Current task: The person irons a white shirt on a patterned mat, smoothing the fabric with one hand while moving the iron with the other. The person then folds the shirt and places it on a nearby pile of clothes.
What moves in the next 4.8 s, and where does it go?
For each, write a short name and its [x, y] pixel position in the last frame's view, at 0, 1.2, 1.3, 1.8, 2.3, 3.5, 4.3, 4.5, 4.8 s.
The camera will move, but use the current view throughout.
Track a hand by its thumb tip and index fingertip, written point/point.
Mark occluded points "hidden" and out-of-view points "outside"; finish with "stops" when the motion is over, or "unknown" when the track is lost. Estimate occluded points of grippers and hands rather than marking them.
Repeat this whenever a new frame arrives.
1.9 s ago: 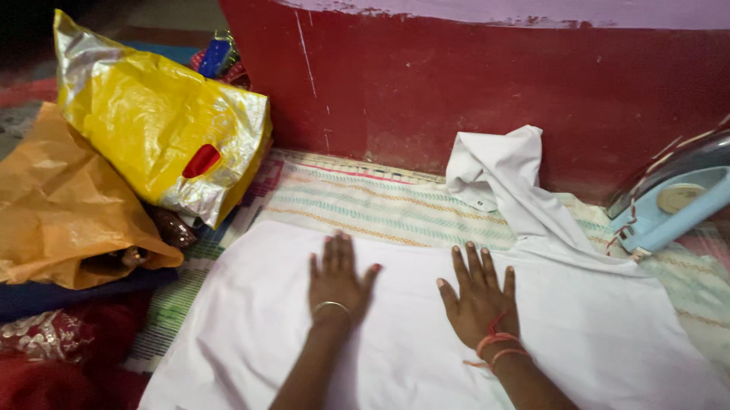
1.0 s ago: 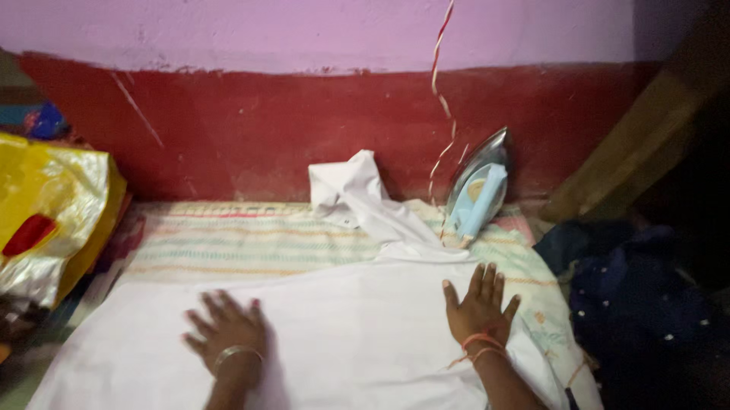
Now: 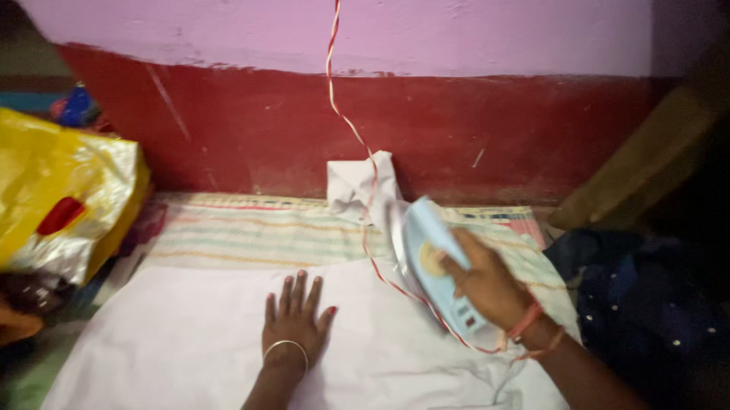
light blue iron: [436, 266] [372, 328] [352, 317] [238, 292] [280, 315] [144, 306] [168, 322] [136, 321] [136, 322]
left hand: [331, 311]/[315, 278] [235, 329]/[213, 305] [233, 329]/[210, 306] [224, 331]/[188, 313] [210, 339]/[172, 323] [134, 362]/[89, 367] [135, 365]/[87, 354] [135, 363]/[85, 357] [135, 362]/[83, 360]
right hand: [438, 256]/[439, 237] [360, 314]/[386, 313] [340, 304]/[366, 301] [222, 282]/[251, 274] [261, 302]/[293, 293] [116, 297]/[154, 280] [152, 322]/[181, 308] [114, 319]/[148, 302] [115, 318]/[154, 300]

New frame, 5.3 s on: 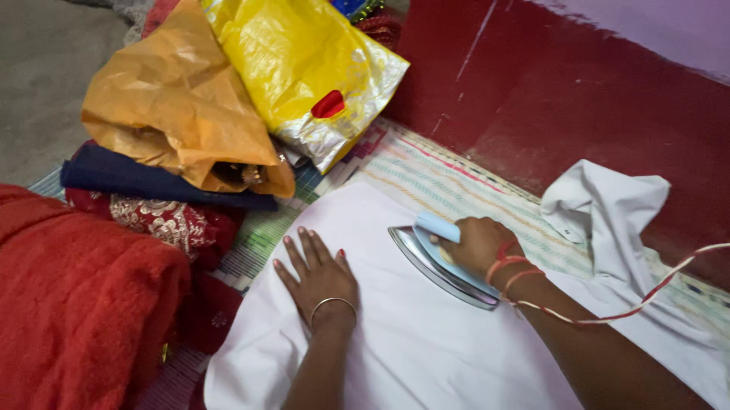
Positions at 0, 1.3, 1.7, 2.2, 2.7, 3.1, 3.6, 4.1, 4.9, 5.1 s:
light blue iron: [444, 261] [678, 372] [657, 353] [623, 330] [715, 384] [641, 343] [624, 329] [629, 328] [672, 359] [626, 327]
left hand: [339, 252]/[308, 230] [460, 270]/[447, 232] stops
right hand: [437, 243]/[449, 249] [697, 351]/[717, 355] [672, 337]/[684, 344] [645, 314]/[652, 319] [727, 366]/outside [640, 323]/[654, 329] [631, 345]/[640, 310] [624, 308]/[656, 312] [668, 340]/[684, 350] [630, 306]/[648, 318]

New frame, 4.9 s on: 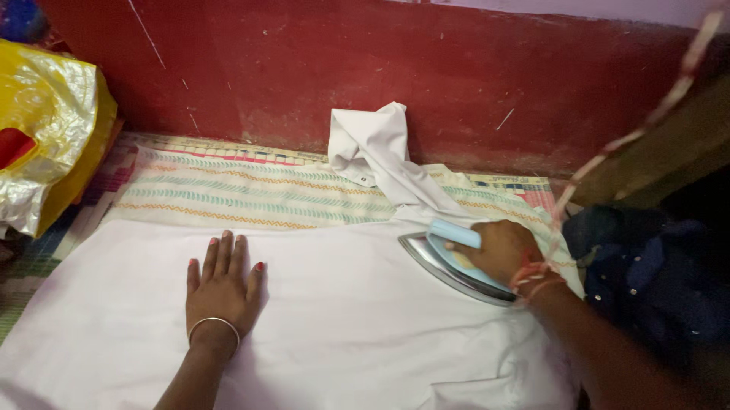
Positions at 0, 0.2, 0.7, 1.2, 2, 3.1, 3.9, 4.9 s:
light blue iron: [459, 261] [418, 251] [422, 251] [477, 265] [388, 240] [390, 274] [337, 279] [228, 267]
left hand: [259, 267]/[236, 236] [259, 267]/[238, 236] [257, 267]/[237, 235] [257, 267]/[238, 236] [258, 268]/[237, 235] [254, 260]/[229, 232] [206, 279]/[187, 246] [157, 291]/[131, 257]
right hand: [448, 248]/[468, 248] [411, 233]/[434, 234] [412, 230]/[438, 230] [472, 247]/[494, 251] [378, 214]/[405, 228] [361, 246]/[383, 252] [313, 247]/[316, 229] [195, 238]/[202, 210]

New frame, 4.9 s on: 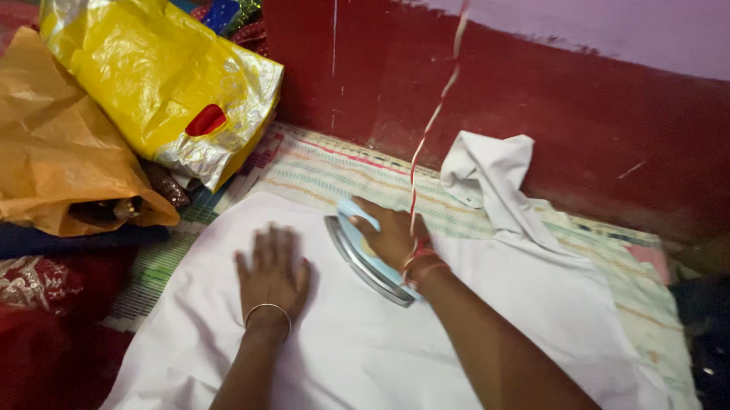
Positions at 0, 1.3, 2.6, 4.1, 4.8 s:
light blue iron: [370, 253] [295, 238] [514, 281] [466, 320] [295, 294]
left hand: [301, 262]/[284, 228] [246, 263]/[211, 248] [428, 268]/[408, 234] [248, 346]/[255, 275] [190, 298]/[199, 264]
right hand: [351, 221]/[354, 199] [261, 215]/[295, 214] [498, 256]/[520, 261] [443, 302]/[470, 290] [263, 284]/[307, 280]

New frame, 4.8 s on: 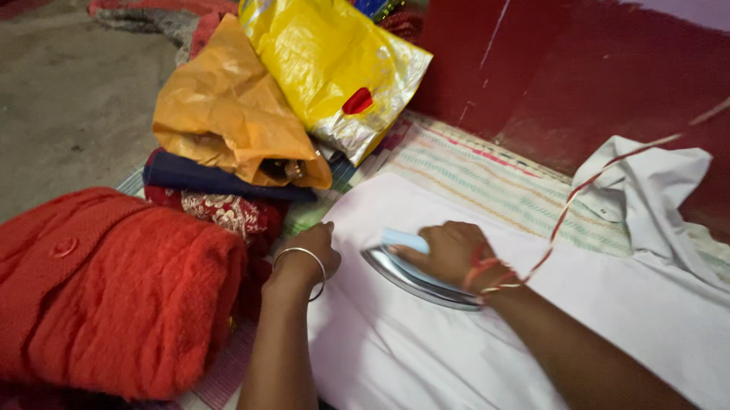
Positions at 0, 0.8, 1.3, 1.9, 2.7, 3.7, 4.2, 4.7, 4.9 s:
light blue iron: [417, 270] [437, 288] [365, 256] [415, 278] [489, 272] [684, 388] [620, 341] [723, 365] outside
white shirt: [479, 319] [491, 324] [489, 319] [491, 324] stops
left hand: [325, 252]/[330, 225] [321, 246]/[321, 233] [325, 236]/[318, 229] [304, 235]/[302, 220] [412, 276]/[413, 240] [473, 339]/[474, 277] [464, 340]/[465, 280] stops
right hand: [393, 254]/[426, 260] [409, 266]/[444, 278] [334, 231]/[372, 239] [390, 258]/[425, 265] [468, 247]/[504, 260] [663, 363]/[684, 371] [624, 282]/[613, 312] [715, 318]/outside outside

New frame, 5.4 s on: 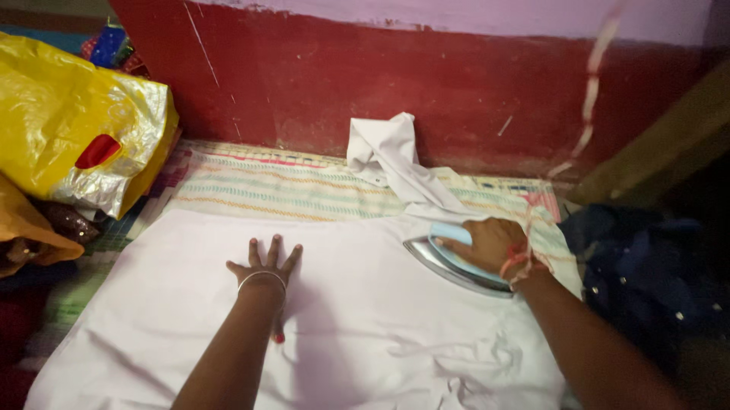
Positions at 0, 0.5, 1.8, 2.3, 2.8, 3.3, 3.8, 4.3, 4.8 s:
light blue iron: [459, 261] [416, 241] [412, 246] [532, 182] [526, 170] stops
white shirt: [331, 313] [331, 313] [331, 313] [331, 313] [331, 313] [340, 281] [334, 308] [324, 335] [332, 328]
left hand: [280, 346]/[299, 244] [286, 339]/[301, 240] [282, 344]/[287, 247] [319, 301]/[313, 252] [311, 302]/[320, 235] [315, 301]/[321, 235] [322, 294]/[311, 265] [321, 344]/[314, 317] [249, 262]/[228, 266]
right hand: [438, 244]/[468, 240] [396, 213]/[424, 222] [390, 221]/[417, 224] [534, 198]/[544, 186] [536, 180]/[572, 165] [391, 156]/[410, 137] [497, 324]/[497, 306] [482, 383]/[487, 381] [403, 367]/[423, 299]

